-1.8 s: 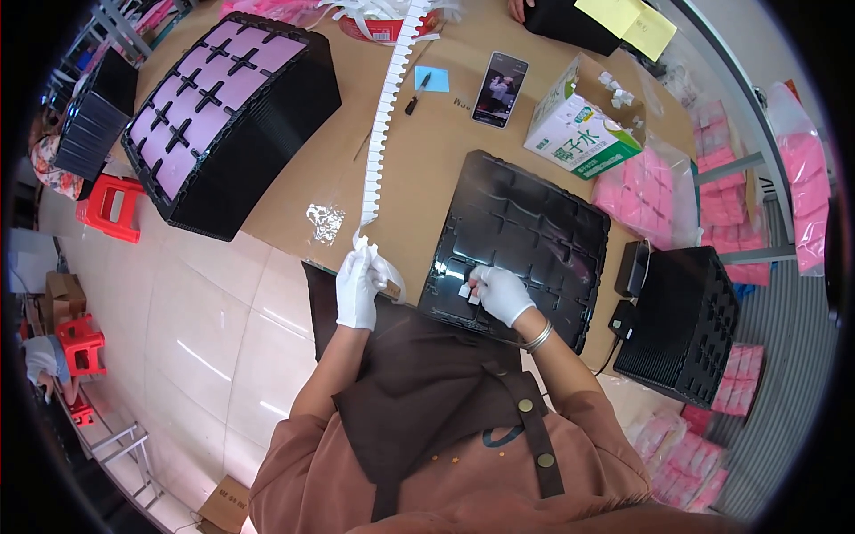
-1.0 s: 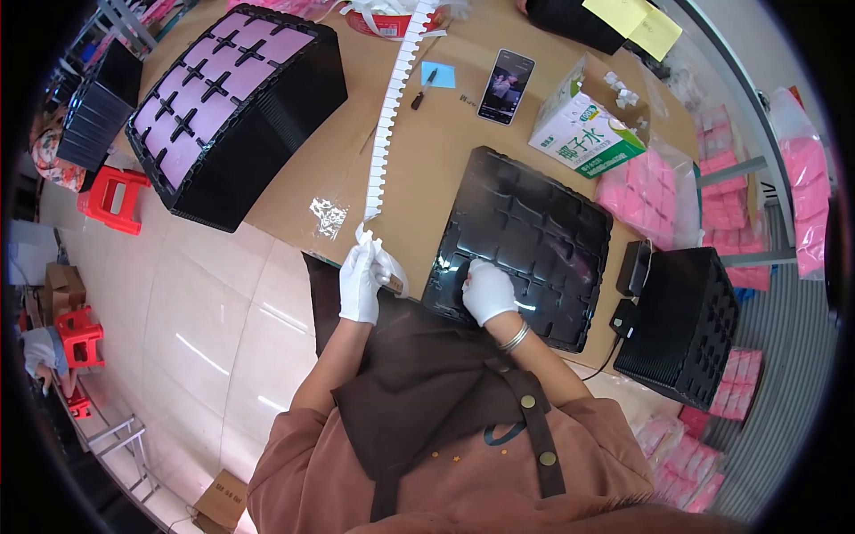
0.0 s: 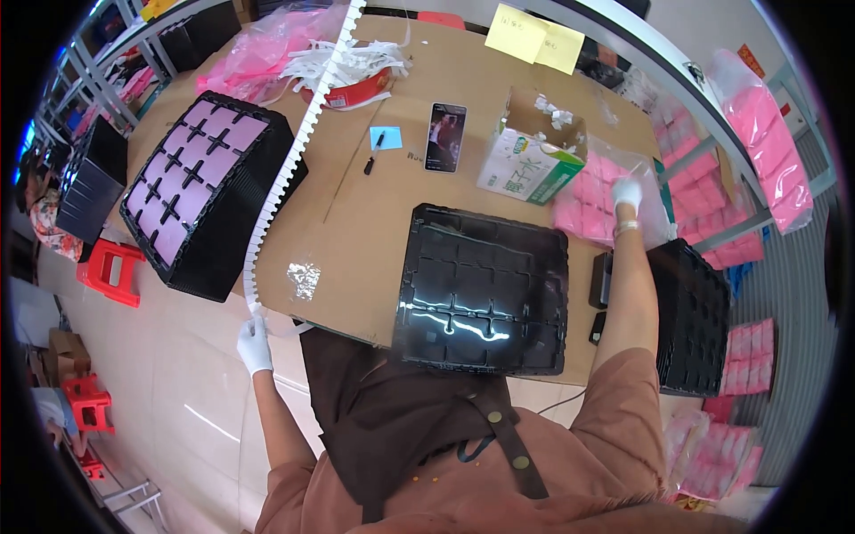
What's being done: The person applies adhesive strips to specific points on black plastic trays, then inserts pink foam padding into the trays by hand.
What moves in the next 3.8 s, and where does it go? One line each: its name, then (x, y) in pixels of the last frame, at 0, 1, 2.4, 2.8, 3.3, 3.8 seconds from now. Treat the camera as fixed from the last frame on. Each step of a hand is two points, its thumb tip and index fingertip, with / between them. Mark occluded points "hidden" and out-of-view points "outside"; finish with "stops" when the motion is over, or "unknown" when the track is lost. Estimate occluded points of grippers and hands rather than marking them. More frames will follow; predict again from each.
long white strip of adhesive tabs: (293, 160) (345, 157) stops
pink foam padding sheet: (594, 198) (534, 256) (485, 292) stops
left hand: (256, 315)/(259, 321) (479, 271)/(488, 279) (398, 299)/(378, 277) (469, 266)/(455, 232) (459, 270)/(451, 236) (423, 367)/(428, 330)
right hand: (609, 186)/(612, 186) (504, 314)/(503, 308) (568, 312)/(573, 311) (544, 243)/(543, 238) (552, 249)/(550, 244) (542, 333)/(539, 337)

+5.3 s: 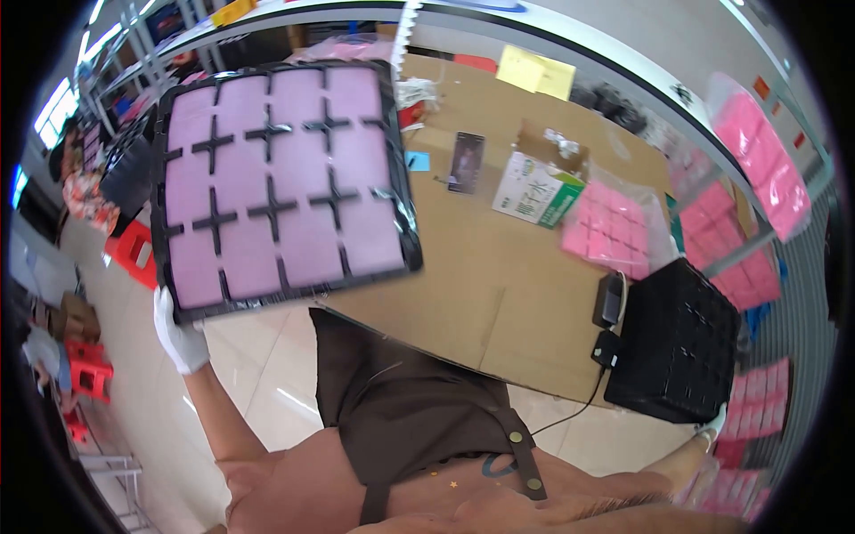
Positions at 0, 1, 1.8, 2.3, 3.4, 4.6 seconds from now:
long white strip of adhesive tabs: (402, 40) (402, 40) (402, 40) (402, 40) (402, 40) (361, 160)
black plastic tray: (278, 184) (241, 161) stops
pink foam padding sheet: (278, 184) (241, 161) stops
black plastic tray: (705, 340) (680, 343) (667, 343) (651, 347) (476, 286) (477, 284)
left hand: (166, 291)/(170, 272) (200, 222)/(187, 229) (463, 265)/(456, 250) (599, 308)/(586, 308) (368, 278)/(404, 261) (297, 285)/(280, 283)
right hand: (725, 402)/(712, 408) (710, 428)/(701, 421) (680, 435)/(673, 424) (656, 451)/(654, 439) (532, 333)/(535, 320) (391, 343)/(388, 337)

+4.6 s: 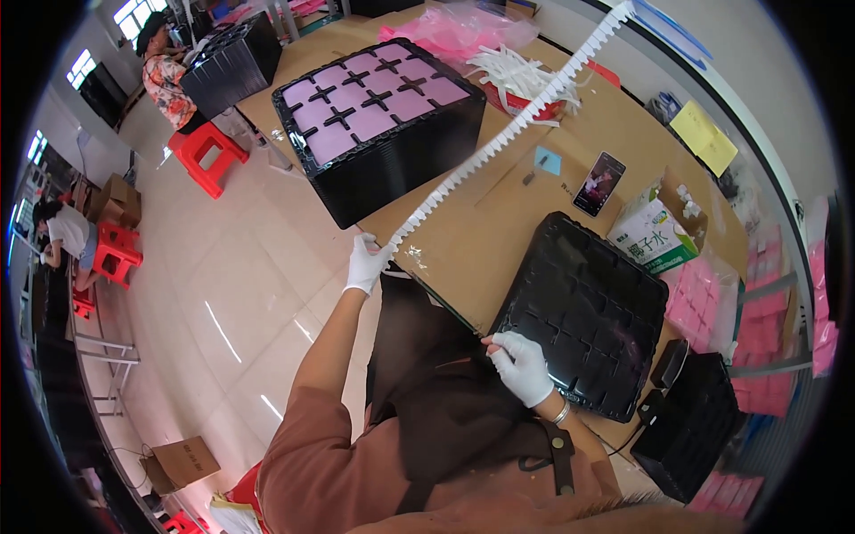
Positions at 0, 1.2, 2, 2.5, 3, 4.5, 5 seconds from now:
long white strip of adhesive tabs: (501, 143) (552, 167) (542, 179) (517, 173) (537, 179) (540, 184) (528, 158)
black plastic tray: (583, 314) (585, 317) (585, 317) (585, 317) (585, 317) (585, 317) (566, 324)
small white adhesive tab: hidden (512, 316) (567, 249) stops
small white adhesive tab: hidden hidden (521, 299) (528, 347) (536, 338) stops
small white adhesive tab: hidden hidden hidden hidden (562, 307) (667, 302) (667, 302)
left hand: (393, 247)/(373, 238) (493, 274)/(502, 266) (508, 277)/(509, 274) (496, 268)/(498, 273) (516, 286)/(518, 291) (516, 285)/(518, 281) (486, 268)/(488, 261)
right hand: (492, 349)/(490, 341) (527, 322)/(530, 318) (523, 308)/(524, 308) (534, 345)/(538, 338) (533, 317)/(534, 316) (584, 355)/(591, 353) (620, 390)/(621, 389)

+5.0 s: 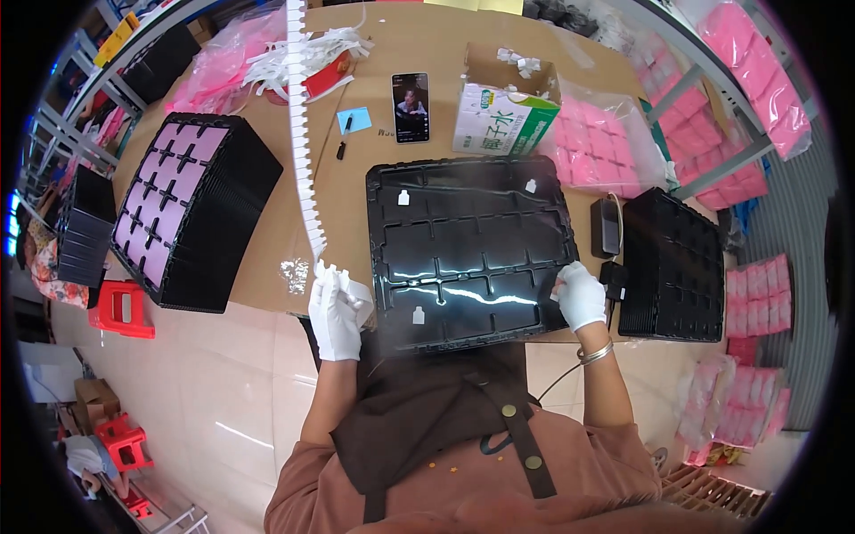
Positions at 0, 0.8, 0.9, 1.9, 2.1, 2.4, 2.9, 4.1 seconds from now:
long white strip of adhesive tabs: (299, 147) (291, 156) (291, 157) (322, 139) stops
small white adhesive tab: (530, 186) (530, 186) (530, 186) (530, 186) (530, 186) (530, 186) (530, 191) (524, 169)
left hand: (327, 275)/(330, 264) (290, 287)/(299, 296) (290, 288)/(299, 296) (374, 280)/(362, 254) (373, 286)/(362, 261) stops
right hand: (561, 287)/(561, 286) (563, 291)/(564, 289) (563, 290)/(564, 288) (589, 246)/(589, 248) (569, 114)/(570, 116) (548, 106)/(549, 107) (552, 196)/(542, 196) (543, 176)/(539, 176)

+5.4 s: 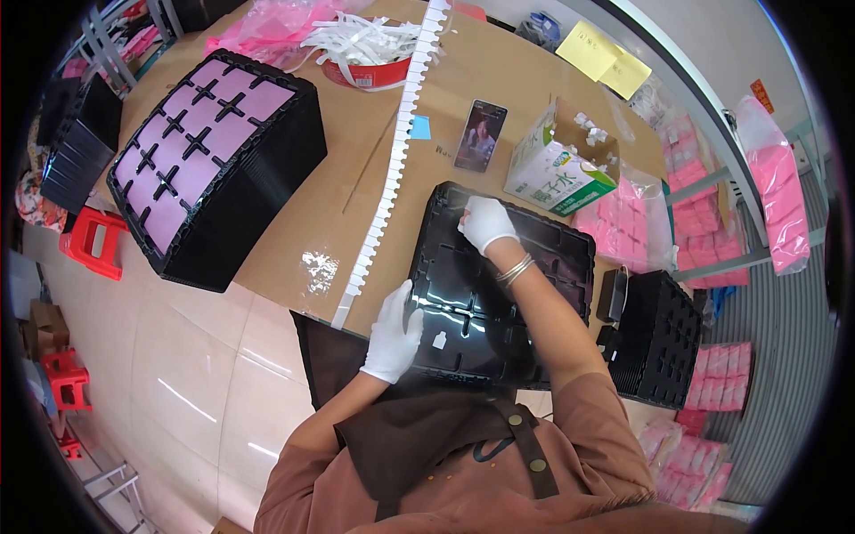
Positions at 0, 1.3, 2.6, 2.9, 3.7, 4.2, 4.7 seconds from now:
right hand: (466, 219)/(469, 217) (480, 222)/(480, 226) (605, 132)/(602, 129) (601, 141)/(600, 134) (450, 334)/(445, 330) (446, 333)/(446, 329) (488, 297)/(486, 298)

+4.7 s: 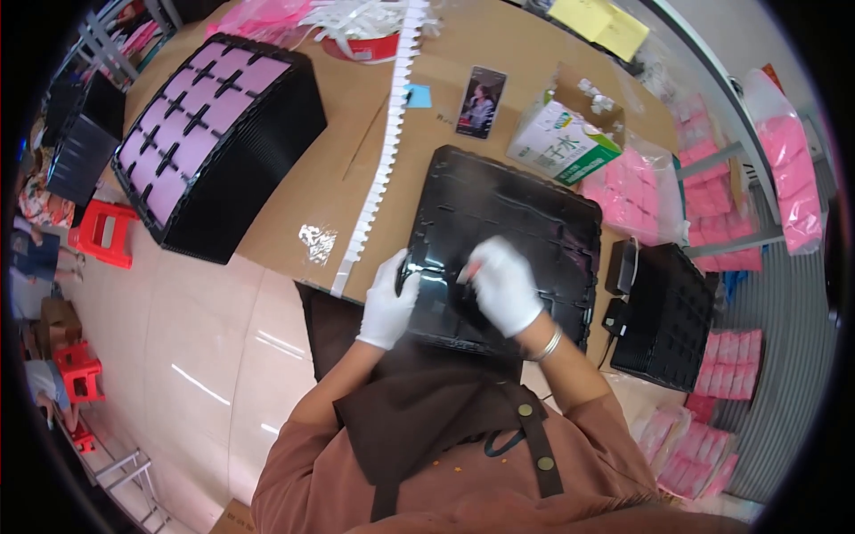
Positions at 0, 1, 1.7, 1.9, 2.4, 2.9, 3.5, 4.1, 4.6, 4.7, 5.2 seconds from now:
pink foam padding sheet: (625, 194) (626, 184) (624, 187) (546, 232) (520, 229) (466, 234) (535, 230) (569, 212) (515, 249) (511, 255) (509, 257)
left hand: (414, 277)/(403, 255) (362, 264)/(349, 245) (487, 223)/(528, 239) (506, 232)/(524, 239) (488, 243)/(489, 238) (388, 246)/(394, 239) (428, 199)/(431, 182) (493, 163)/(493, 145) (440, 236)/(434, 210) (435, 248)/(418, 211) (420, 283)/(408, 232)
right hand: (489, 260)/(486, 261) (598, 195)/(599, 196) (601, 212)/(603, 211) (516, 276)/(519, 273) (497, 288)/(497, 282) (564, 241)/(565, 239) (634, 231)/(628, 233) (657, 222)/(645, 211) (589, 277)/(588, 280) (582, 283)/(581, 284) (575, 297)/(583, 283)

